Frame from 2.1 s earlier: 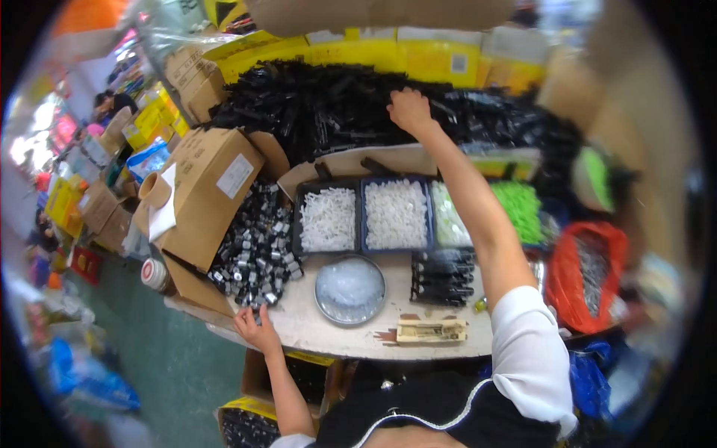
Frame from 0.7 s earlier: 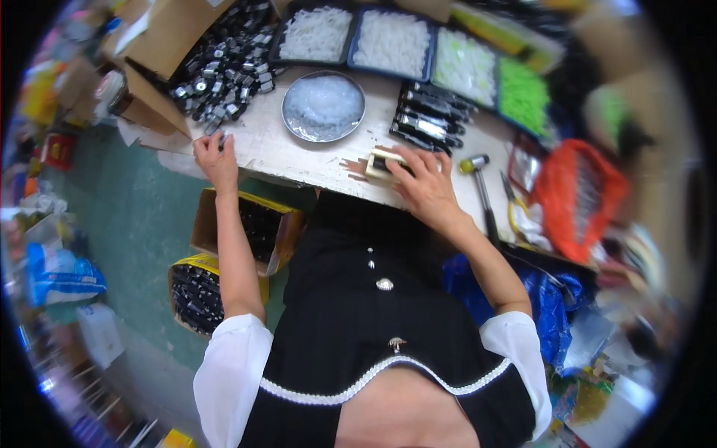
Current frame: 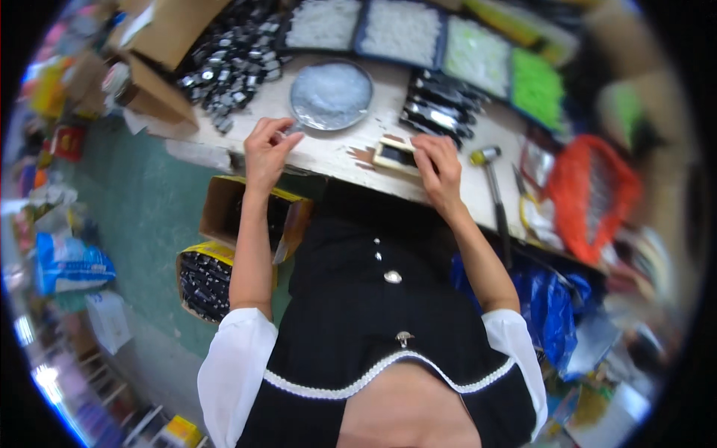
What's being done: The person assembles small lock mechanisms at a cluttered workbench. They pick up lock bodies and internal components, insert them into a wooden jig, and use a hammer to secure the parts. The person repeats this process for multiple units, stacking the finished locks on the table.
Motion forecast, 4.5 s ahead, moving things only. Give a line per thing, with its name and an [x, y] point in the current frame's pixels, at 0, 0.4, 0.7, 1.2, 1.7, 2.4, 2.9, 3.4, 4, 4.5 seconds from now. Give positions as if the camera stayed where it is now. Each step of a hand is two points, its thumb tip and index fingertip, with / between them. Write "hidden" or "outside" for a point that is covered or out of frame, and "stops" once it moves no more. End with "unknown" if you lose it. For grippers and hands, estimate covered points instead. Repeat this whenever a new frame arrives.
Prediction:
black plastic housing base: [403, 157] [416, 159] [413, 159] [409, 157] [415, 158] [420, 163] stops
small silver and black metal block: [289, 130] [395, 152] [395, 153] [392, 152] [392, 152] [392, 152] [392, 152] hidden hidden hidden
small white plastic gear: hidden hidden hidden hidden hidden [373, 40] [401, 73] [422, 160] [414, 163] [409, 163]
left hand: [302, 138]/[294, 122] [392, 157]/[398, 143] [390, 149]/[388, 145] [389, 119]/[385, 110] [364, 44]/[364, 39] [382, 22]/[381, 27] [399, 66]/[404, 66] [419, 164]/[426, 153] [411, 170]/[422, 146] [408, 170]/[417, 145]
right hand: [419, 153]/[419, 145] [423, 149]/[422, 148] [416, 153]/[417, 153] [417, 153]/[418, 154] [430, 156]/[429, 156] [529, 150]/[529, 150] [545, 160]/[542, 148] [448, 161]/[445, 147] [433, 164]/[425, 155] [432, 169]/[420, 159]

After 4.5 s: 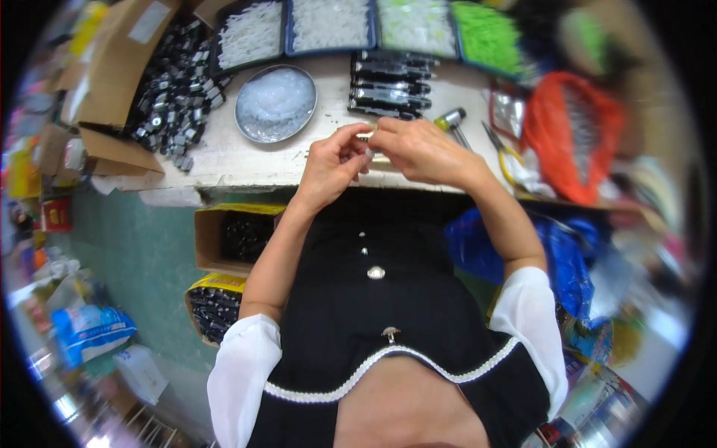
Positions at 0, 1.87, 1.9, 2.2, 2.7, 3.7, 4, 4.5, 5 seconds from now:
small white plastic gear: [369, 151] [360, 137] [360, 136] [360, 135] [358, 132] [361, 138] [363, 143] stops
left hand: [369, 158]/[372, 131] [358, 142]/[363, 131] [358, 141]/[364, 131] [363, 142]/[364, 125] [361, 141]/[359, 124] [352, 144]/[356, 131] [357, 146]/[356, 132] [366, 137]/[361, 122] [391, 35]/[389, 33]
right hand: [392, 151]/[377, 145] [369, 142]/[369, 136] [368, 140]/[368, 134] [367, 135]/[369, 128] [368, 136]/[370, 132] [370, 140]/[369, 138] [373, 142]/[371, 140] [412, 132]/[412, 127] [430, 144]/[429, 136]

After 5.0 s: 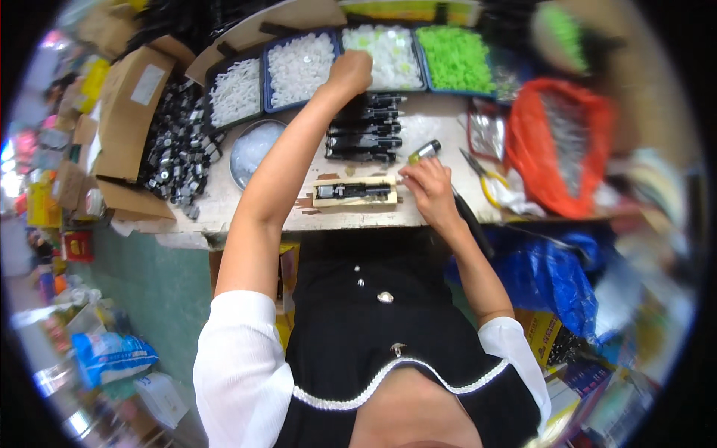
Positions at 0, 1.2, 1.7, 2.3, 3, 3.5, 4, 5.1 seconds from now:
pale white plastic gear: hidden [356, 194] [347, 179] [351, 187] [361, 187] hidden hidden hidden
small green plastic part: hidden hidden hidden hidden hidden hidden [443, 61] [353, 183]
left hand: [364, 75]/[363, 74] [353, 195]/[358, 189] [340, 182]/[343, 178] [348, 200]/[346, 180] [348, 197]/[348, 183] [455, 87]/[448, 77] [454, 63]/[452, 59] [338, 185]/[340, 178]
right hand: [407, 181]/[404, 173] [372, 193]/[363, 188] [355, 184]/[354, 179] [363, 193]/[359, 187] [401, 170]/[397, 166] [476, 152]/[477, 147] [479, 137]/[478, 135] [372, 173]/[373, 171]

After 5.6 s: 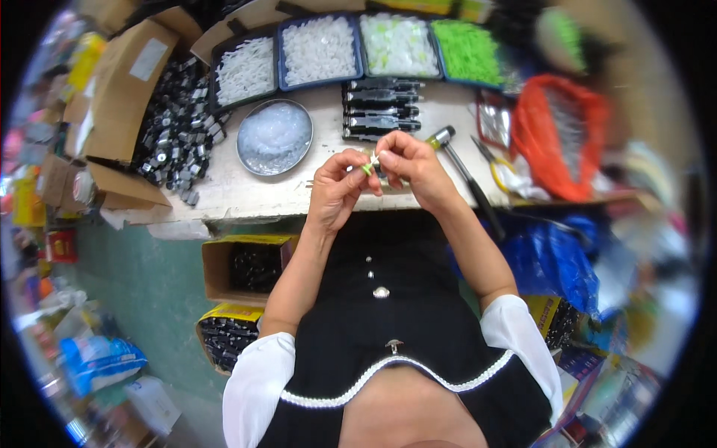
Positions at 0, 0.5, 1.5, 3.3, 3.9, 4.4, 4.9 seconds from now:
small white plastic lever: hidden hidden hidden hidden [231, 54] [229, 58] [282, 147]
left hand: [361, 172]/[363, 160] [364, 173]/[365, 166] [363, 178]/[362, 172] [255, 76]/[250, 72] [232, 55]/[231, 53] [230, 63]/[231, 59] [281, 151]/[282, 144]
right hand: [381, 153]/[380, 155] [375, 160]/[372, 163] [384, 169]/[386, 166] [564, 147]/[566, 136] [570, 141]/[569, 135] [570, 139]/[573, 127] [512, 126]/[510, 108]

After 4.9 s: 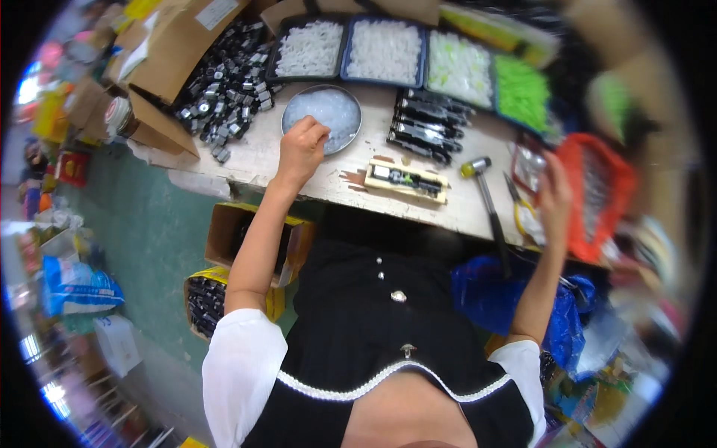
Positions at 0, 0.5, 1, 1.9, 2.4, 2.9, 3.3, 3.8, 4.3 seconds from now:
small white plastic lever: [326, 132] [323, 125] [372, 155] [396, 174] hidden hidden hidden hidden hidden
long grey strip: hidden [477, 173] [400, 164] [417, 182] [427, 185] [425, 182] stops
left hand: [324, 136]/[327, 130] [328, 133]/[329, 125] [365, 160]/[367, 152] [394, 182]/[400, 168] [402, 184]/[404, 167] [402, 185]/[405, 168] [402, 185]/[404, 168] [402, 185]/[403, 170] [400, 184]/[400, 181]
right hand: [545, 173]/[547, 155] [479, 178]/[476, 166] [406, 177]/[402, 161] [429, 187]/[427, 183] [440, 191]/[443, 191] [436, 186]/[440, 189] stops

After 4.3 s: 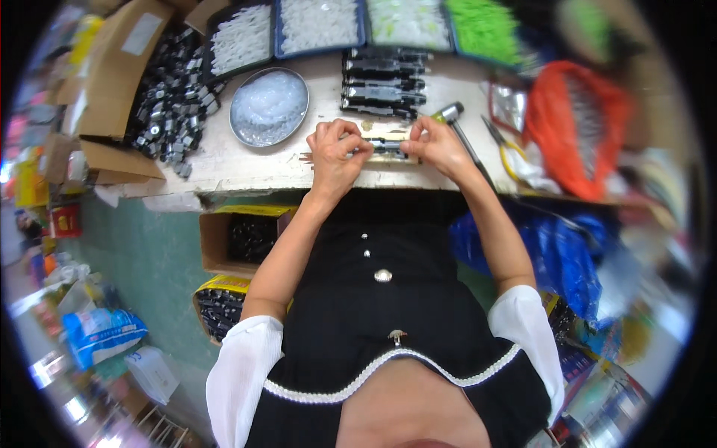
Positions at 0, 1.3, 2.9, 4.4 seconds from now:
yellow-tipped hammer with black handle: [475, 158] [475, 158] hidden [452, 177]
left hand: [367, 151]/[367, 148] [367, 163]/[369, 156] [347, 153]/[354, 131] [337, 150]/[373, 148]
right hand: [403, 146]/[414, 141] outside [425, 125]/[425, 100] [417, 159]/[424, 155]

